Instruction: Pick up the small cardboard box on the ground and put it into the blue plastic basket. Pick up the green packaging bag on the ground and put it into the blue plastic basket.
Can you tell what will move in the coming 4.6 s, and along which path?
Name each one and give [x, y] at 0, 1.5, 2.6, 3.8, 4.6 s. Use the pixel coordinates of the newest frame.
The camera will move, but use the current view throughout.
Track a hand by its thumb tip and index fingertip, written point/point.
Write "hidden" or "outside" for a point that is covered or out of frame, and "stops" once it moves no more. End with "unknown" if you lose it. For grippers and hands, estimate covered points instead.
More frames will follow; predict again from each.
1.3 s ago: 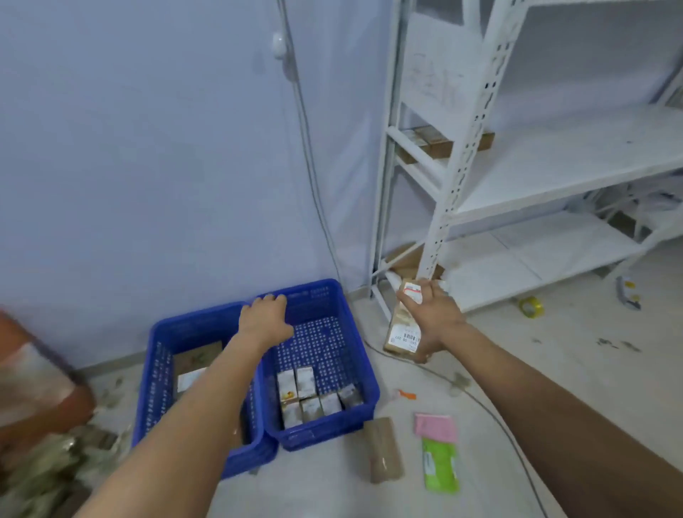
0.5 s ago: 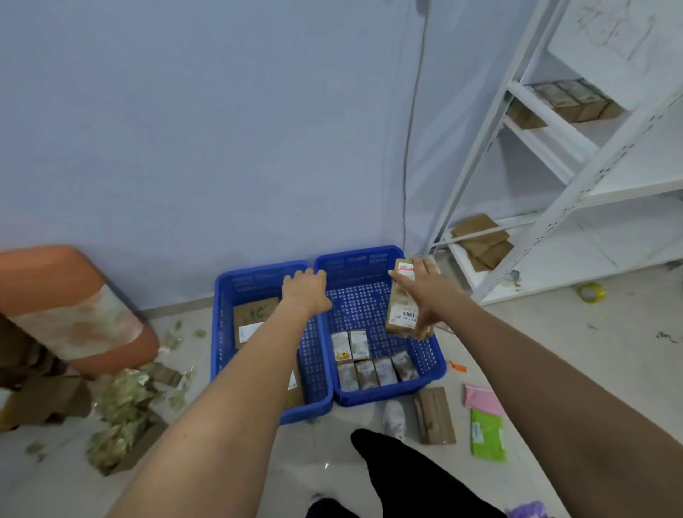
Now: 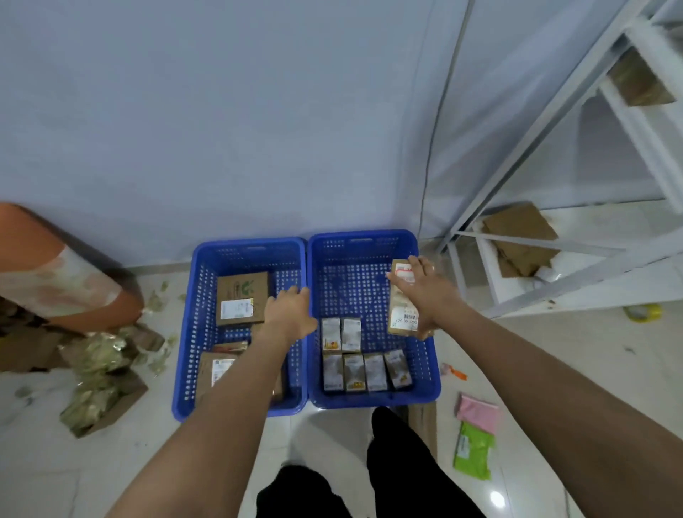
small cardboard box with red-marked white label: [406, 299] [371, 334] stops
left hand: [312, 317]/[306, 296] [349, 360]/[349, 349] [484, 361]/[483, 333] [481, 450]/[487, 441] [447, 454]/[453, 448]
right hand: [418, 338]/[391, 267] [372, 352]/[369, 332] [565, 490]/[621, 477] [500, 503]/[519, 501] [470, 469]/[474, 467]

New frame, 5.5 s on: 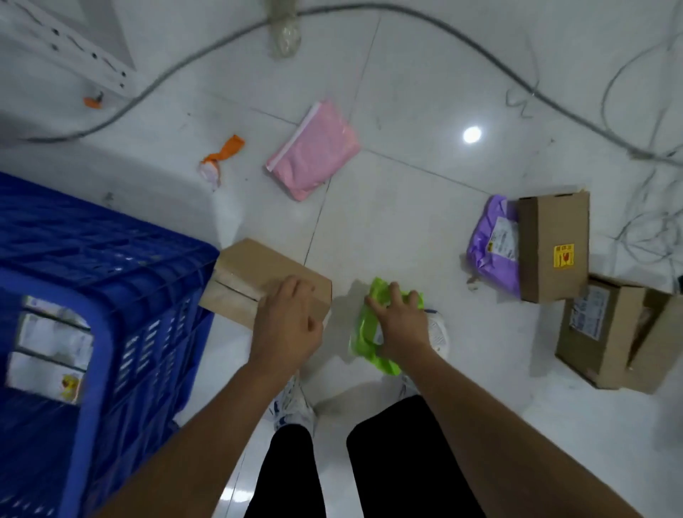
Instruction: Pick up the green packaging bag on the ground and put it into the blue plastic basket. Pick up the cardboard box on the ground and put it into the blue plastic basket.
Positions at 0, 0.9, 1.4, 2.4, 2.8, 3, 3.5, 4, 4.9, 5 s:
green packaging bag: [384, 326] hidden hidden outside [59, 246] [81, 237] [72, 250] [78, 242] stops

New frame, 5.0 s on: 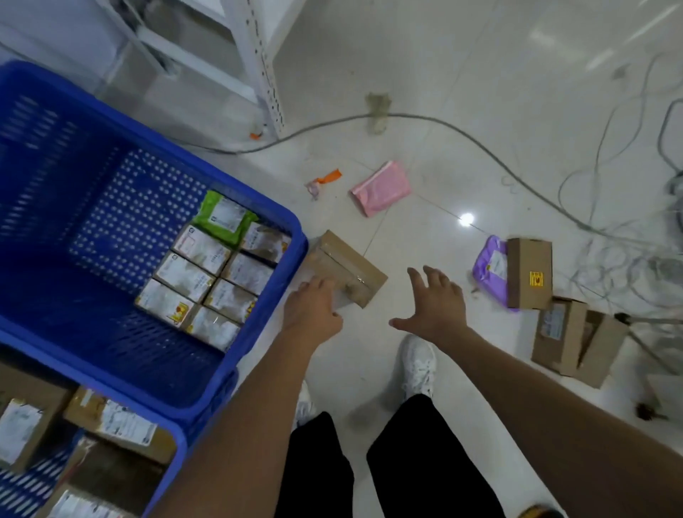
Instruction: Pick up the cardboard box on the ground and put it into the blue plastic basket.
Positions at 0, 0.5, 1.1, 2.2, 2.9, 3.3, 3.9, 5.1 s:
taped cardboard box with shipping label: [347, 269] [345, 264] [362, 309] [367, 320] [280, 398] outside outside outside
left hand: [336, 309]/[330, 283] [325, 317]/[322, 297] [334, 332]/[335, 309] [331, 344]/[362, 296] [237, 495]/[174, 339] unknown
right hand: [389, 319]/[414, 266] [355, 310]/[366, 267] [391, 318]/[391, 299] [390, 352]/[374, 294] [425, 447]/[293, 297] unknown

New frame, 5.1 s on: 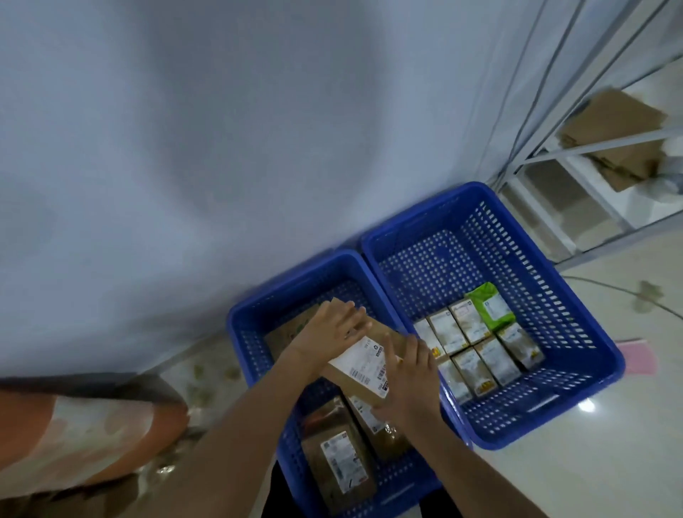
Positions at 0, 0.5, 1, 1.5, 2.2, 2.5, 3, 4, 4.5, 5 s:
taped cardboard box with shipping label: [363, 361] [353, 332] [355, 323] [352, 319] [357, 319] [357, 319] hidden hidden hidden hidden
left hand: [324, 356]/[360, 320] [328, 319]/[362, 305] [333, 309]/[355, 302] [339, 332]/[354, 315] [345, 329]/[342, 292] [384, 336]/[362, 288] [544, 465]/[508, 364] unknown
right hand: [362, 404]/[387, 334] [345, 370]/[374, 329] [339, 354]/[372, 322] [343, 349]/[369, 319] [357, 350]/[374, 307] [400, 353]/[420, 290] [590, 490]/[633, 387] unknown

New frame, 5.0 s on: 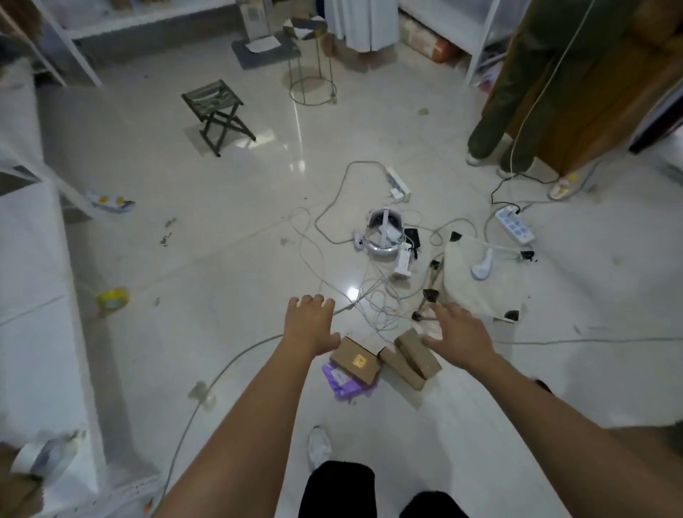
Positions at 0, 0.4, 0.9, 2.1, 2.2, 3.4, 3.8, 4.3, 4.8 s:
flat cardboard box marked 4-4 with barcode label: [400, 368] [400, 368] [402, 371] [403, 400] [403, 400] [389, 360] [366, 337] [242, 503] hidden
left hand: [342, 330]/[332, 304] [384, 345]/[379, 331] [394, 353]/[388, 341] [385, 387]/[384, 380] [386, 389]/[383, 383] [375, 371]/[378, 332] [361, 366]/[349, 311] outside unknown
right hand: [420, 336]/[432, 305] [428, 365]/[440, 353] [416, 382]/[426, 380] [413, 397]/[427, 394] [407, 413]/[415, 390] [397, 372]/[402, 337] [393, 356]/[374, 303] outside/[211, 497] unknown

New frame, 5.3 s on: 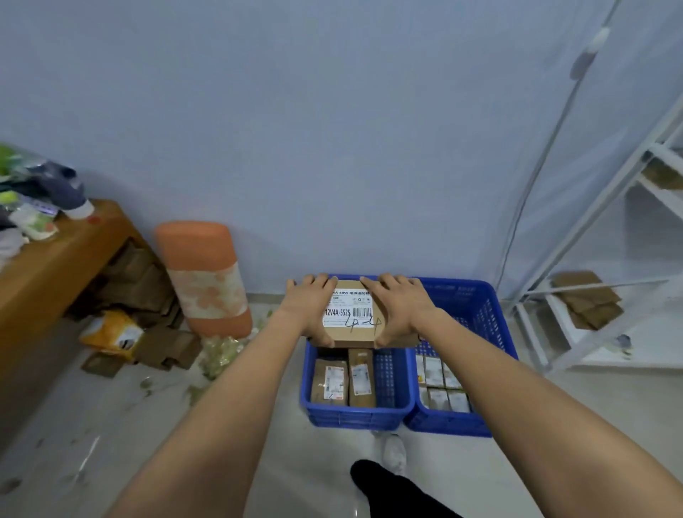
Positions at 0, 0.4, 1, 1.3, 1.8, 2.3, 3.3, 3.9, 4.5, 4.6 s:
flat cardboard box marked 4-4 with barcode label: [352, 313] [374, 283] [386, 305] [383, 342] [382, 368] [386, 382] [374, 372] [363, 368] [377, 362] [377, 362]
left hand: [332, 345]/[334, 278] [356, 311]/[357, 260] [370, 319]/[384, 291] [368, 346]/[387, 326] [367, 358]/[389, 356] [380, 368]/[396, 369] [362, 360]/[385, 358] [353, 357]/[377, 357] [396, 334]/[409, 309] [413, 335]/[424, 307]
right hand: [372, 345]/[363, 276] [384, 314]/[379, 263] [386, 328]/[401, 299] [379, 360]/[399, 338] [368, 383]/[393, 377] [366, 390]/[397, 390] [359, 384]/[387, 379] [353, 380]/[379, 377] [418, 345]/[444, 329] [441, 347]/[469, 331]

